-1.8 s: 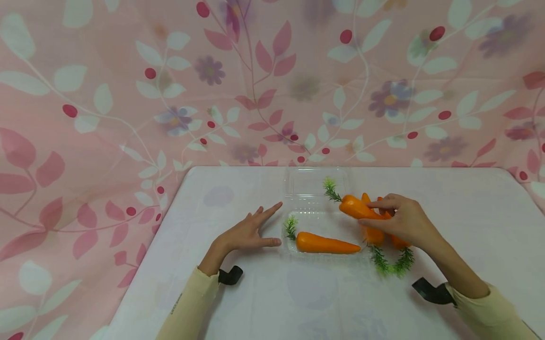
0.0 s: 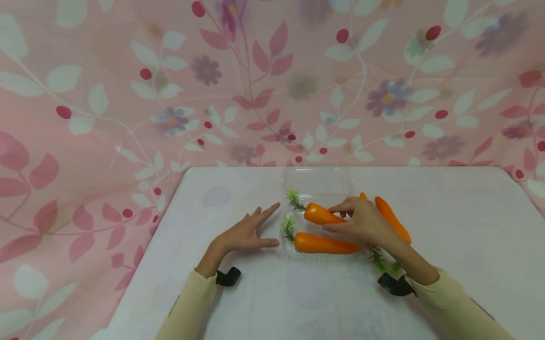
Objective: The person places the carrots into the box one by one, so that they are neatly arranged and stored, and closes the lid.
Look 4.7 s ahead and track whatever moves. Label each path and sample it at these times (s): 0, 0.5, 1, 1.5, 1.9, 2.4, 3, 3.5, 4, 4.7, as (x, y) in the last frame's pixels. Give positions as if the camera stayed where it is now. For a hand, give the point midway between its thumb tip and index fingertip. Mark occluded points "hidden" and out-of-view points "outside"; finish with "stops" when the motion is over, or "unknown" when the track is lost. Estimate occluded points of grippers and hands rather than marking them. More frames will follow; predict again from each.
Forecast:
orange toy carrot with green leaves: (322, 215) (319, 221) (318, 224) (319, 228) stops
right hand: (324, 224) (319, 227) (318, 231) (318, 232) (318, 233) (319, 233) (324, 229) (332, 225) (343, 224) (366, 221)

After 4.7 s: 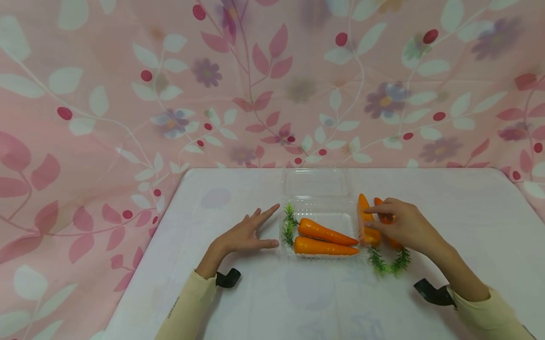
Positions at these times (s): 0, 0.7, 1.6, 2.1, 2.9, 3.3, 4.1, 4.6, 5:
orange toy carrot with green leaves: (391, 225) (391, 225) (392, 226) (396, 226) (405, 225) (409, 222) (417, 222) stops
right hand: (365, 221) (377, 223) (389, 229) (397, 228) (408, 226) (410, 225) (423, 222) stops

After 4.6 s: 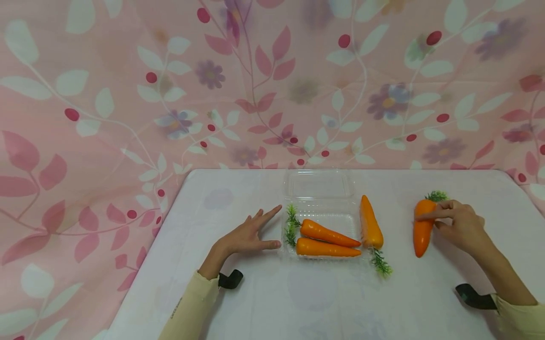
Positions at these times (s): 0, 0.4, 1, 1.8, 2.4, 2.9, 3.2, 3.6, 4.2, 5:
orange toy carrot with green leaves: (423, 224) (423, 225) (421, 224) (419, 224) (412, 222) (408, 220) (409, 220) (412, 218) (405, 212) (386, 208)
right hand: (430, 223) (426, 224) (431, 225) (425, 225) (416, 226) (412, 226) (414, 225) (417, 224) (412, 219) (392, 215)

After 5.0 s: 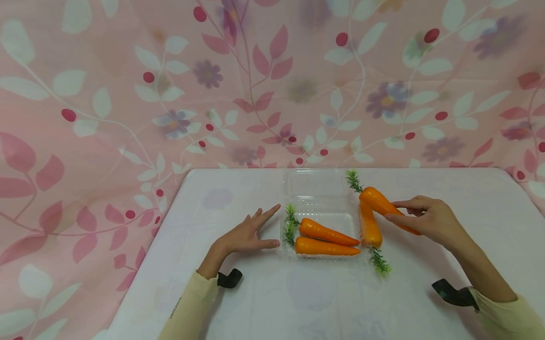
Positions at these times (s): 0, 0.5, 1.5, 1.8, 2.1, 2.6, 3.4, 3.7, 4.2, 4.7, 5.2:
orange toy carrot with green leaves: (384, 207) (368, 205) (345, 205) (340, 206) (336, 208) (329, 209) (320, 213) (319, 214) (321, 215) stops
right hand: (391, 214) (375, 213) (351, 212) (345, 212) (341, 214) (334, 215) (323, 218) (320, 220) (322, 221) (323, 223) (325, 226)

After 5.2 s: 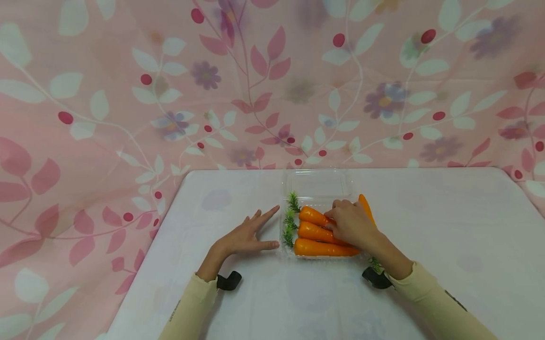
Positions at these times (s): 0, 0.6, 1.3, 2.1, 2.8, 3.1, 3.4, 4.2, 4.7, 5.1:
light orange toy carrot with green leaves: (367, 210) (367, 210) (367, 210) (367, 210) (367, 210) (369, 225) (370, 225) (373, 226) (377, 227) (384, 228)
right hand: (325, 226) (327, 221) (346, 215) (362, 214) (370, 221) (370, 224) (370, 224) (371, 224) (376, 225) (382, 225)

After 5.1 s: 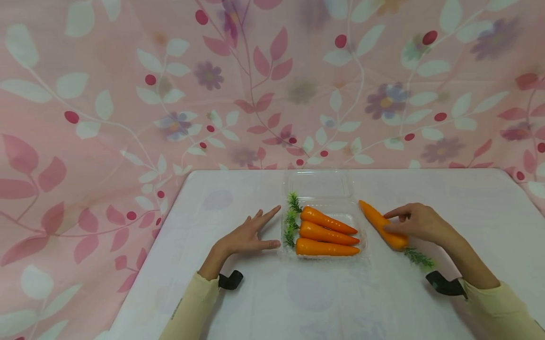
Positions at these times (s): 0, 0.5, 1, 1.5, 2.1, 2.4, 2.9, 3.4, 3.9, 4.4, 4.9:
light orange toy carrot with green leaves: (385, 228) (393, 225) (397, 222) (402, 220) (403, 220) (401, 220) (397, 219) (395, 219) (393, 219) (393, 216) (402, 211)
right hand: (384, 225) (390, 224) (399, 222) (404, 220) (406, 221) (405, 221) (400, 215) (401, 218) (396, 220) (394, 218) (402, 212)

